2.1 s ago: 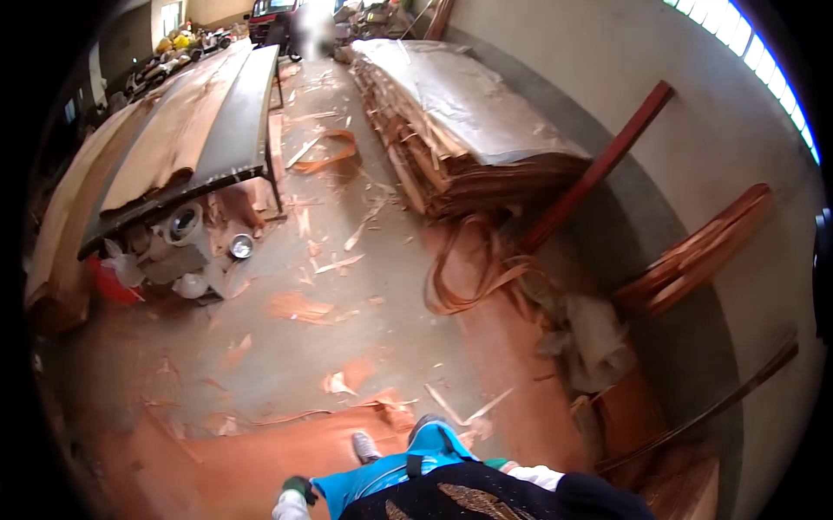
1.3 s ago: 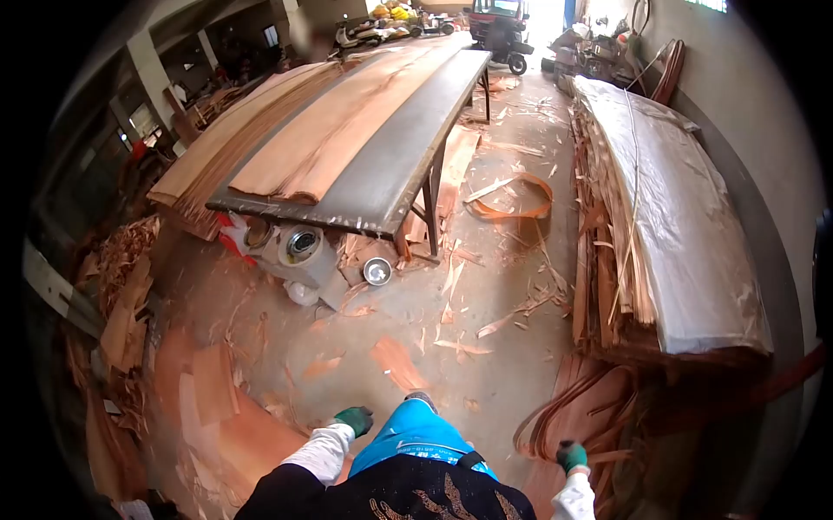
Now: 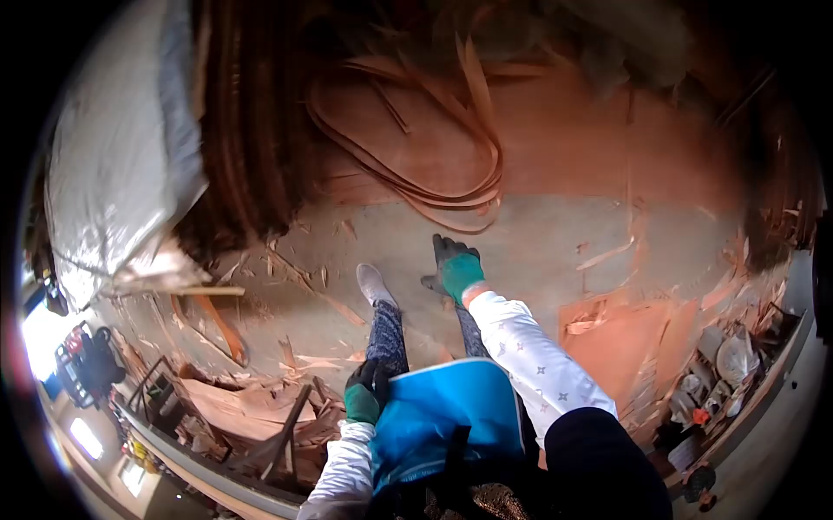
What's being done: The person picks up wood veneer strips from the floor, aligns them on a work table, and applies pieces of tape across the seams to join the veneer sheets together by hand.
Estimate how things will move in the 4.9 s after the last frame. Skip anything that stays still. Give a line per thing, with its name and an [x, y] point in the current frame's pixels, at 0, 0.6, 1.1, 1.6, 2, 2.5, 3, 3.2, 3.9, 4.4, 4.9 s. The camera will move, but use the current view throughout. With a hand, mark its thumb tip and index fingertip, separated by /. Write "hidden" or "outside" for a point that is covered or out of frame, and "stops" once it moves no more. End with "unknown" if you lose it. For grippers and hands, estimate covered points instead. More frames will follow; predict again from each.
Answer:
bundle of narrow veneer strips: [442, 201] [438, 204] [473, 293] outside outside hidden outside outside [259, 519] [204, 477] outside
left hand: [385, 371]/[378, 360] [346, 335]/[338, 325] [370, 354]/[366, 333] outside unknown
right hand: [430, 278]/[442, 234] [413, 204]/[414, 200] [497, 365]/[487, 325] unknown

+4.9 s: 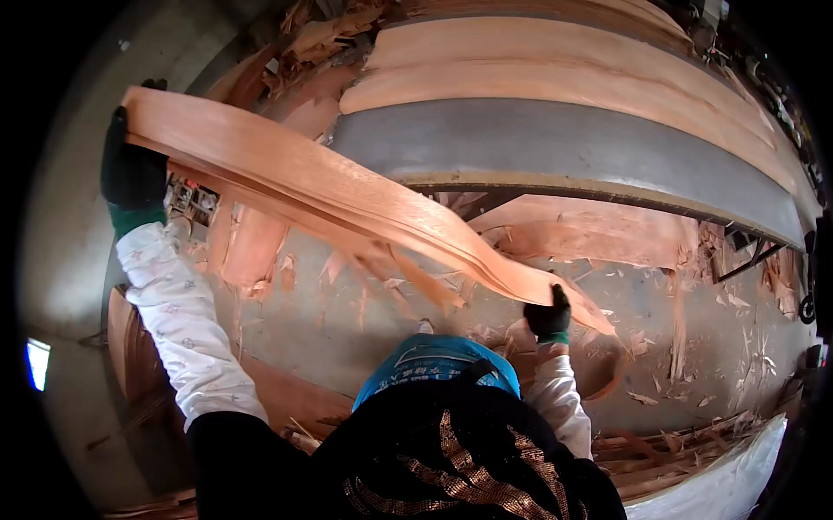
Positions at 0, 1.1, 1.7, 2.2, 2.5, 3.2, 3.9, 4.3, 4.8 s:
bundle of narrow veneer strips: [299, 175] [177, 297] [295, 293] [407, 242] [440, 173] [453, 26] [556, 128] [553, 102] [589, 92]
right hand: [558, 286]/[546, 277] [433, 312]/[408, 293] [540, 342]/[518, 289] [680, 263]/[672, 231] [755, 163]/[741, 131] outside outside outside unknown

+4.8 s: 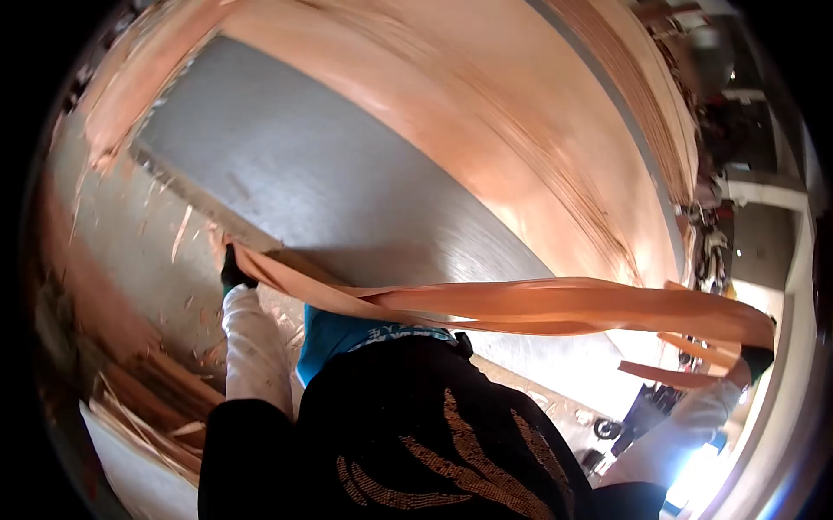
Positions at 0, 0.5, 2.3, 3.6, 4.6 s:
bundle of narrow veneer strips: [521, 305] [476, 201] [669, 369] [628, 290] [665, 278]
left hand: [218, 245]/[231, 233] [103, 174]/[96, 163] [670, 382]/[690, 377] [661, 367]/[662, 350] [523, 399]/[518, 399]
right hand: [753, 327]/[763, 315] [690, 275]/[697, 264] [681, 389]/[683, 381] [654, 365]/[668, 355] [686, 331]/[687, 319]

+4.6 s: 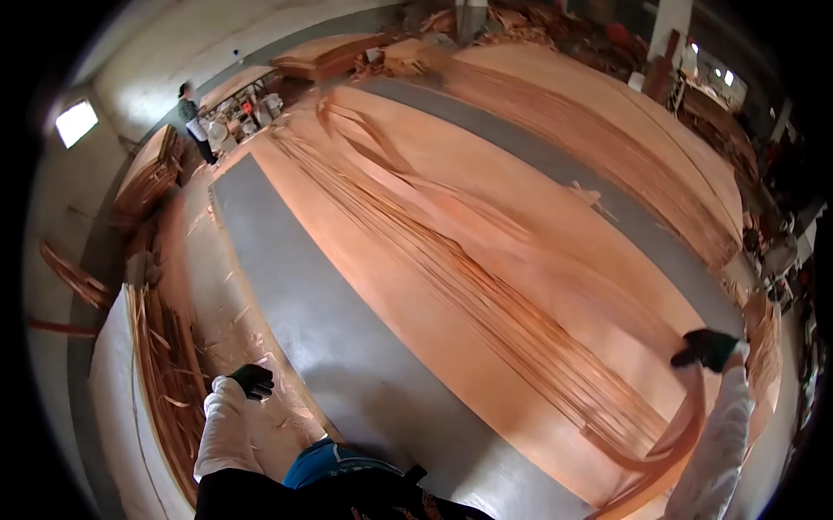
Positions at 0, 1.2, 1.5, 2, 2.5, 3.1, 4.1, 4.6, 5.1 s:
bundle of narrow veneer strips: [527, 247] [567, 290] [532, 274] [542, 265] [558, 275] [540, 246] [522, 229] stops
single narrow veneer strip: hidden hidden hidden hidden hidden hidden [398, 431] [295, 372] [381, 304]
left hand: [273, 369]/[276, 376] [555, 254]/[562, 230] [548, 268]/[547, 248] [551, 261]/[565, 234] [523, 288]/[536, 271] [575, 289]/[584, 269] [367, 421]/[379, 412] [262, 336]/[264, 335] [341, 182]/[341, 182]
right hand: [672, 369]/[681, 350] [681, 403]/[711, 392] [670, 408]/[693, 400] [710, 417]/[728, 397] [701, 415]/[709, 401] [689, 358]/[697, 347] [539, 435]/[535, 407] [549, 490]/[558, 462] [532, 502]/[542, 486]

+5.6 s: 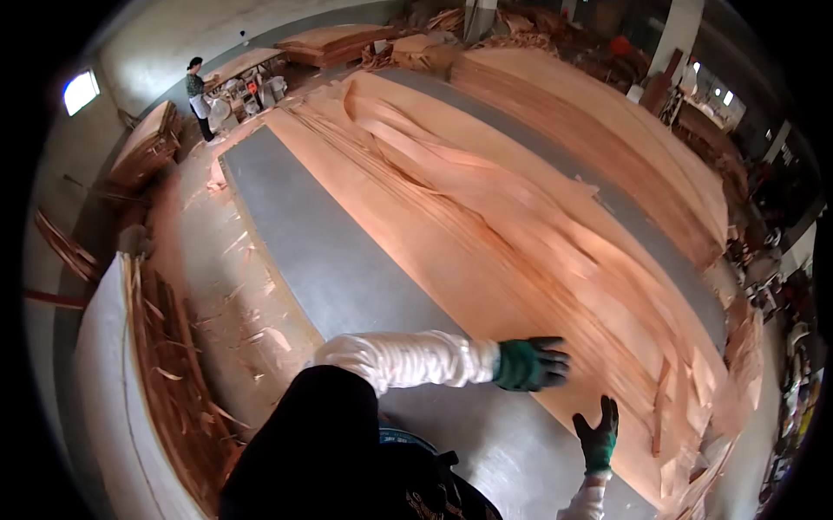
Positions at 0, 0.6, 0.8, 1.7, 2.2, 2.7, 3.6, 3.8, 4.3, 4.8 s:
single narrow veneer strip: [514, 260] [514, 260] [514, 260] [514, 260] [525, 391] [399, 444] [441, 476] [460, 470] [421, 357] [472, 406]
wide veneer sheet: [462, 292] [481, 312] [477, 342] [512, 405] stops
left hand: [540, 384]/[566, 376] [439, 328]/[446, 320] [425, 333]/[435, 324] [493, 334]/[517, 307] [499, 412]/[512, 413] [353, 406]/[364, 392] [356, 409]/[368, 397] [385, 404]/[392, 398] [433, 409]/[446, 389] [417, 347]/[423, 342]
right hand: [577, 420]/[609, 398] [557, 430]/[561, 413] [521, 459]/[525, 442] [484, 486]/[483, 475] [505, 494]/[513, 479] outside/[564, 516] outside outside outside outside

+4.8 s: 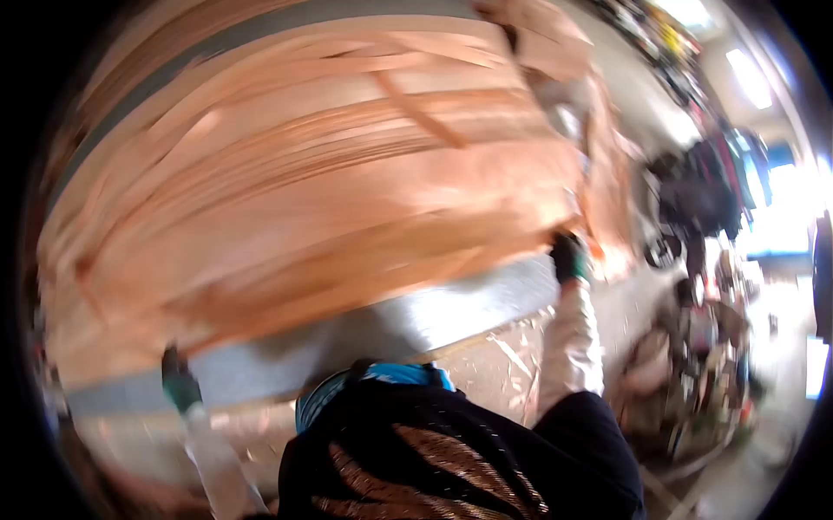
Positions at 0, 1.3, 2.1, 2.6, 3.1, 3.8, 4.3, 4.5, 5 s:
single narrow veneer strip: [228, 335] [224, 352] [150, 344] [150, 344] [124, 394] [107, 386] [84, 385] [84, 384] [96, 389]
left hand: [170, 354]/[172, 342] [219, 372]/[200, 360] [76, 294]/[71, 306] [102, 407]/[106, 406] [93, 373]/[95, 376] [104, 388]/[104, 388] [61, 340]/[50, 332] [61, 356]/[60, 352] [75, 408]/[75, 405]
right hand: [546, 235]/[547, 232] [408, 268]/[399, 251] [298, 323]/[305, 324] [293, 324]/[298, 329] [281, 320]/[290, 323] [172, 369]/[172, 367] [147, 378]/[155, 386] [149, 379]/[154, 386] [158, 378]/[160, 384]

